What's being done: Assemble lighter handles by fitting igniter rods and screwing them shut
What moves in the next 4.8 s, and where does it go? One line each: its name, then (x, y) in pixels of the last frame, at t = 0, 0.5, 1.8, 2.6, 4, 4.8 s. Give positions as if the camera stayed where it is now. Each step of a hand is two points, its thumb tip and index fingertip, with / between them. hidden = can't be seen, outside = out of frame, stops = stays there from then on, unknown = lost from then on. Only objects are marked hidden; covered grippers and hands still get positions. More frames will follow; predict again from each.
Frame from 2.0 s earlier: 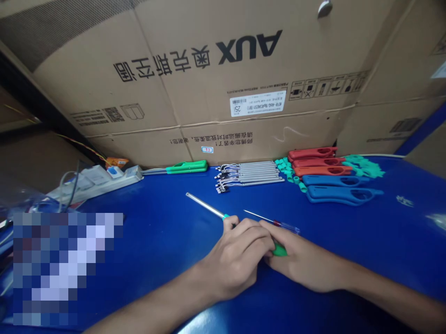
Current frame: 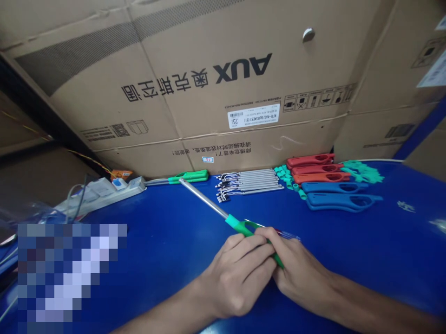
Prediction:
green lighter with metal rod: (245, 231) (242, 233) (244, 226) (243, 235) (230, 218) (208, 188)
left hand: (269, 268)/(278, 263) (269, 270)/(279, 264) (264, 254)/(274, 251) (244, 233)/(256, 226) (221, 209)/(234, 201) (210, 195)/(211, 192)
right hand: (271, 258)/(251, 244) (270, 260)/(250, 249) (266, 259)/(246, 228) (271, 245)/(259, 229) (273, 235)/(264, 222) (274, 222)/(275, 203)

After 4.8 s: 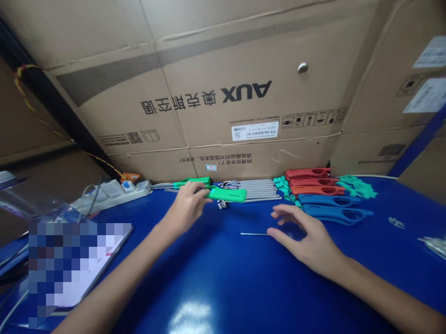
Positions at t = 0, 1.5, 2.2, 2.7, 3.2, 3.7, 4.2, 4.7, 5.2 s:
green lighter with metal rod: (210, 193) (187, 176) stops
left hand: (212, 200)/(213, 197) (187, 182)/(187, 177) stops
right hand: (269, 228)/(271, 211) (275, 234)/(277, 243) (274, 235)/(278, 244) stops

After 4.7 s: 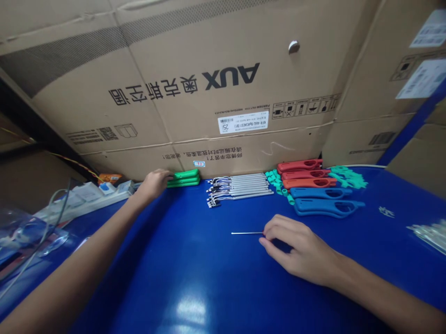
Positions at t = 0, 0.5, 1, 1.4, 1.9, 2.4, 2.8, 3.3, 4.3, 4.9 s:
small screwdriver: (262, 234) (262, 234) (262, 234) (262, 234) (262, 234) (263, 233) (262, 236) (322, 200) (290, 242) (282, 222)
blue handle shell half: (327, 205) (327, 205) (327, 205) (327, 205) (327, 205) (327, 205) (327, 205) (316, 197) (249, 245) (231, 236)
blue handle shell half: (327, 209) (327, 209) (327, 209) (327, 209) (327, 209) (327, 209) (327, 209) (316, 202) (248, 249) (231, 241)
right hand: (264, 239)/(269, 250) (264, 238)/(269, 249) (264, 238)/(269, 250) (264, 238)/(269, 249) (265, 238)/(270, 249) (265, 237)/(267, 246) (270, 236)/(262, 239) (317, 207)/(317, 206) (261, 247)/(265, 251) (257, 225)/(257, 236)

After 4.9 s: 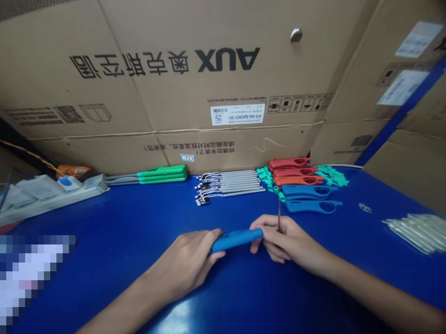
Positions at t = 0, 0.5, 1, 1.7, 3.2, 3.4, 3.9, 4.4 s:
small screwdriver: (279, 221) (272, 223) (271, 222) (266, 230) (264, 239) (263, 237) (260, 240) (260, 243)
blue handle shell half: (226, 238) (209, 227) (214, 230) (216, 234) (220, 235) (220, 235) (218, 232) (217, 228)
blue handle shell half: (227, 244) (210, 232) (214, 235) (217, 239) (222, 247) (222, 246) (222, 247) (220, 256)
left hand: (224, 252)/(226, 239) (208, 238)/(210, 231) (211, 241)/(211, 237) (214, 244)/(213, 237) (220, 252)/(222, 234) (218, 249)/(222, 234) (211, 241)/(217, 229) (207, 235)/(212, 218)
right hand: (253, 224)/(251, 235) (267, 221)/(278, 235) (266, 218)/(281, 233) (258, 226)/(270, 244) (254, 237)/(261, 252) (254, 237)/(261, 250) (255, 240)/(257, 246) (258, 243)/(254, 250)

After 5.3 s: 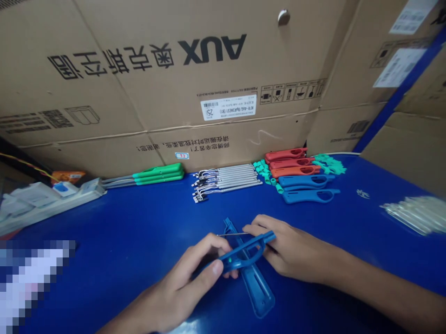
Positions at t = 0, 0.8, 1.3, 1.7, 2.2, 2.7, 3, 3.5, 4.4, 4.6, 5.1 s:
small screwdriver: (249, 233) (264, 228) (247, 235) (247, 234) (255, 212) (264, 208) (270, 210) (270, 241) (271, 229) stops
blue handle shell half: (236, 257) (234, 255) (244, 277) (241, 271) (223, 239) (204, 225) (207, 224) (221, 235) (223, 215) (223, 216) (215, 215)
blue handle shell half: (251, 273) (254, 269) (246, 254) (241, 253) (224, 249) stops
left hand: (224, 263)/(231, 268) (219, 259)/(228, 258) (225, 286)/(240, 278) (225, 279)/(240, 274) (212, 244)/(223, 239) (200, 223)/(204, 219) (204, 226)/(206, 216) (212, 240)/(217, 225) (198, 223)/(199, 211) (198, 225)/(199, 215) (199, 226)/(197, 226)
right hand: (258, 241)/(246, 245) (268, 227)/(261, 232) (260, 241)/(246, 246) (261, 242)/(242, 243) (265, 214)/(252, 214) (269, 209)/(258, 209) (262, 213)/(265, 214) (256, 224)/(250, 222) (259, 214)/(257, 223) (259, 215)/(256, 219) (261, 213)/(254, 206)

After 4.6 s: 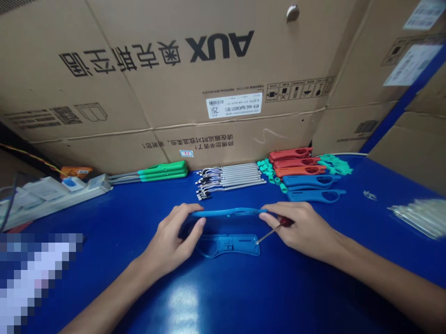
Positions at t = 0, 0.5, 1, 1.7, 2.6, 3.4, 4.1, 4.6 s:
small screwdriver: (275, 228) (274, 226) (274, 228) (267, 283) (265, 240) (261, 247) stops
blue handle shell half: (226, 213) (218, 212) (206, 219) (226, 232) (235, 221) (240, 227) stops
blue handle shell half: (226, 245) (226, 245) (226, 245) (226, 245) (226, 245) (236, 246) stops
left hand: (201, 222)/(202, 213) (203, 223)/(200, 223) (200, 223)/(198, 218) (225, 261)/(238, 252) (205, 235)/(211, 230) (213, 240)/(215, 243) stops
right hand: (262, 214)/(259, 218) (264, 211)/(258, 205) (263, 214)/(257, 207) (240, 271)/(240, 259) (259, 225)/(251, 224) (262, 236)/(258, 241) (268, 238)/(265, 246) (263, 236)/(260, 242)

